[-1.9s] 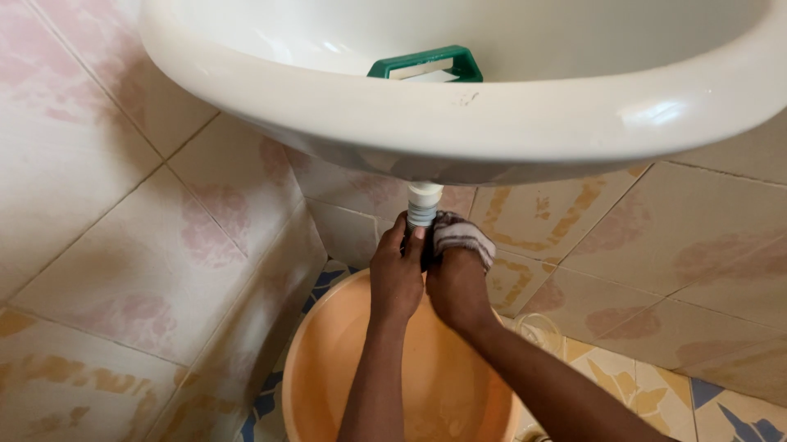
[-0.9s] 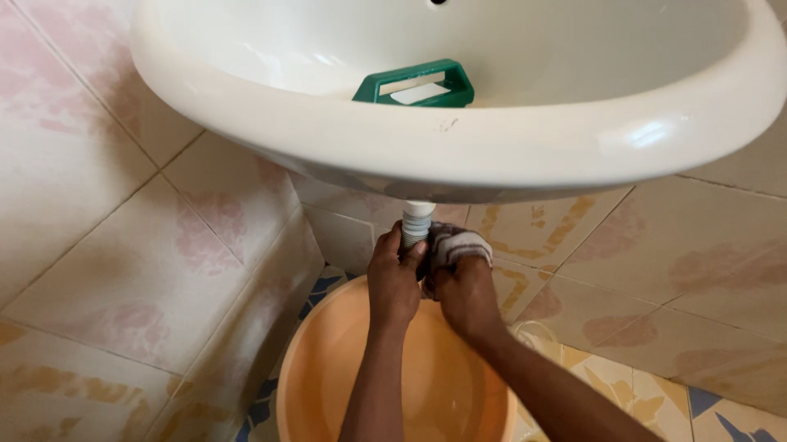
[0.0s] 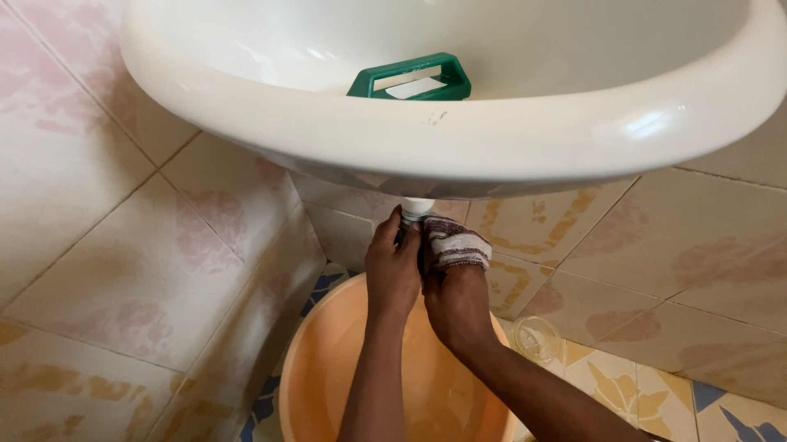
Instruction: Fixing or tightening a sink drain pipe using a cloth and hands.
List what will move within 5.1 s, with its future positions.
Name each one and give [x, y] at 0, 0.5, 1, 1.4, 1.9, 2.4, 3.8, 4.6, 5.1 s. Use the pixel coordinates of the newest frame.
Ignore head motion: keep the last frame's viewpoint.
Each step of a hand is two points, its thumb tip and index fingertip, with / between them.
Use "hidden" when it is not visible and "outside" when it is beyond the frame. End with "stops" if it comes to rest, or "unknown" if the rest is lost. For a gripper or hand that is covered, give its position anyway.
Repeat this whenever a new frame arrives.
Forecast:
white and maroon striped cloth: [455, 244] [450, 247] [452, 238] [456, 237] [455, 235] [457, 243] [438, 232] [429, 234] [425, 225]
left hand: [414, 223]/[405, 205] [410, 228]/[399, 204] [411, 227]/[400, 205] [413, 224]/[401, 205] [411, 229]/[402, 207] [411, 230]/[397, 209] [394, 221]/[372, 210] [406, 237]/[398, 216] [405, 244]/[401, 221]
right hand: [430, 266]/[425, 257] [428, 282]/[423, 266] [428, 268]/[423, 250] [429, 269]/[426, 255] [425, 273]/[428, 275] [428, 272]/[427, 267] [426, 273]/[416, 242] [420, 276]/[412, 240] [418, 268]/[411, 240]

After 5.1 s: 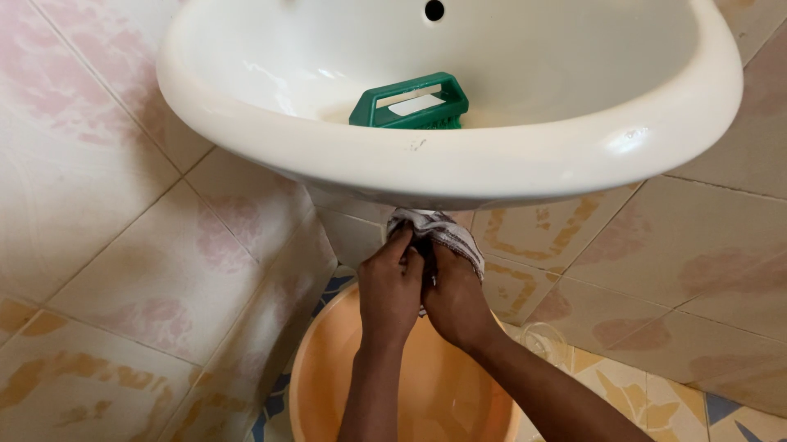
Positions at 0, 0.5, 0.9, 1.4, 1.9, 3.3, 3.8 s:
white and maroon striped cloth: [435, 231] [436, 233] [435, 238] [463, 229] [459, 234] stops
left hand: [415, 249]/[412, 227] [402, 226]/[401, 218] [413, 233]/[402, 227] [419, 225]/[405, 207] [415, 236]/[404, 214] [413, 224]/[407, 208] [416, 228]/[406, 211]
right hand: [428, 272]/[422, 245] [428, 229]/[421, 244] [438, 224]/[427, 250] [446, 249]/[445, 250] [435, 257]/[434, 255] [443, 260]/[438, 264] [448, 267]/[440, 251]

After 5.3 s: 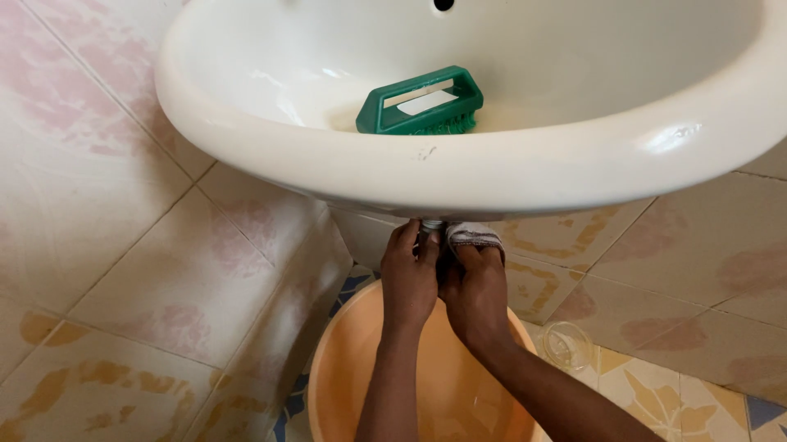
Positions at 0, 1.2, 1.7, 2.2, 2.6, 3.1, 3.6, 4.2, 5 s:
white and maroon striped cloth: [472, 237] [430, 243] [434, 228] [432, 234] [435, 231] [441, 232] [441, 230] [441, 234] [447, 249]
left hand: [433, 232]/[423, 216] [420, 224]/[398, 200] [422, 224]/[400, 201] [410, 229]/[401, 207] [419, 241]/[404, 206] [429, 232]/[404, 208] [426, 230]/[405, 206] [428, 232]/[411, 210] [431, 231]/[420, 213]
right hand: [447, 261]/[446, 244] [449, 257]/[443, 239] [438, 260]/[453, 214] [445, 263]/[444, 207] [441, 260]/[444, 219] [442, 261]/[445, 229] [443, 287]/[444, 231] [445, 292]/[453, 230] [476, 279]/[464, 216]

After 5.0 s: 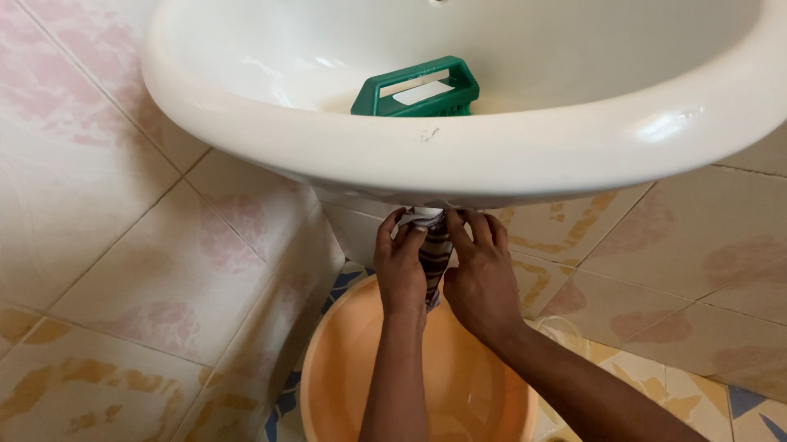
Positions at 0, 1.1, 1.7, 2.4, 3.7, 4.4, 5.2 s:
white and maroon striped cloth: [434, 246] [430, 239] [424, 228] [427, 229] [431, 229] [434, 234] [432, 222]
left hand: [418, 228]/[408, 209] [421, 225]/[391, 198] [411, 221]/[413, 203] [419, 219]/[401, 204] [420, 216]/[398, 206] [431, 220]/[394, 196] [437, 221]/[392, 193]
right hand: [463, 275]/[451, 213] [462, 289]/[443, 224] [441, 283]/[425, 220] [439, 285]/[439, 219] [438, 249]/[449, 216] [457, 263]/[449, 212] [453, 266]/[452, 212]

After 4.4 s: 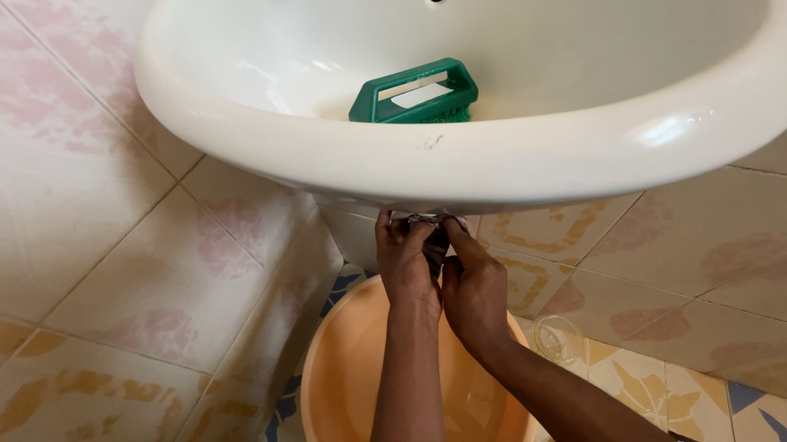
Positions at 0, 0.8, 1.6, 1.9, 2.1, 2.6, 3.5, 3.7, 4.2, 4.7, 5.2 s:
white and maroon striped cloth: [433, 237] [430, 225] [424, 230] [426, 228] [430, 235] [429, 237] [416, 237] [421, 232] [420, 239] [423, 238] [406, 243]
left hand: [429, 224]/[392, 199] [435, 224]/[390, 196] [442, 220]/[395, 201] [444, 221]/[402, 198] [425, 226]/[399, 203] [412, 210]/[391, 198] [400, 210]/[375, 198] [408, 219]/[348, 201] [401, 201]/[380, 190] [404, 213]/[398, 216] [401, 207]/[410, 210]
right hand: [456, 266]/[447, 215] [452, 270]/[451, 215] [467, 261]/[454, 214] [460, 261]/[452, 212] [458, 265]/[449, 217] [451, 271]/[444, 228] [456, 241]/[444, 233] [454, 243]/[448, 228] [447, 250]/[441, 214] [449, 243]/[445, 218] [442, 251]/[441, 218]

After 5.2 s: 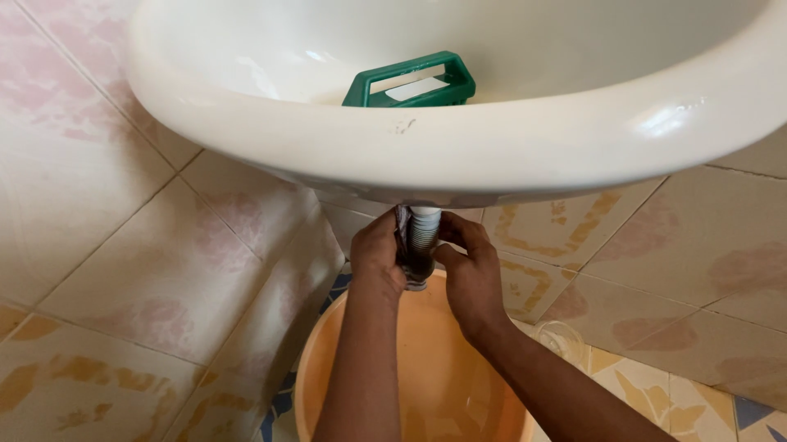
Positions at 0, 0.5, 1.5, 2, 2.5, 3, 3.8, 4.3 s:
white and maroon striped cloth: [406, 243] [396, 237] [417, 219] [417, 221] [409, 230] [411, 249] stops
left hand: [401, 206]/[410, 210] [396, 200]/[409, 205] [432, 247]/[424, 226] [423, 232]/[419, 224] [437, 218]/[423, 202] [401, 215]/[403, 205] [424, 246]/[401, 215] [430, 230]/[419, 207]
right hand: [441, 251]/[441, 218] [440, 253]/[438, 221] [441, 253]/[444, 218] [439, 253]/[440, 220] [443, 257]/[438, 227] [450, 252]/[439, 216] [450, 249]/[441, 216] [456, 219]/[442, 207]

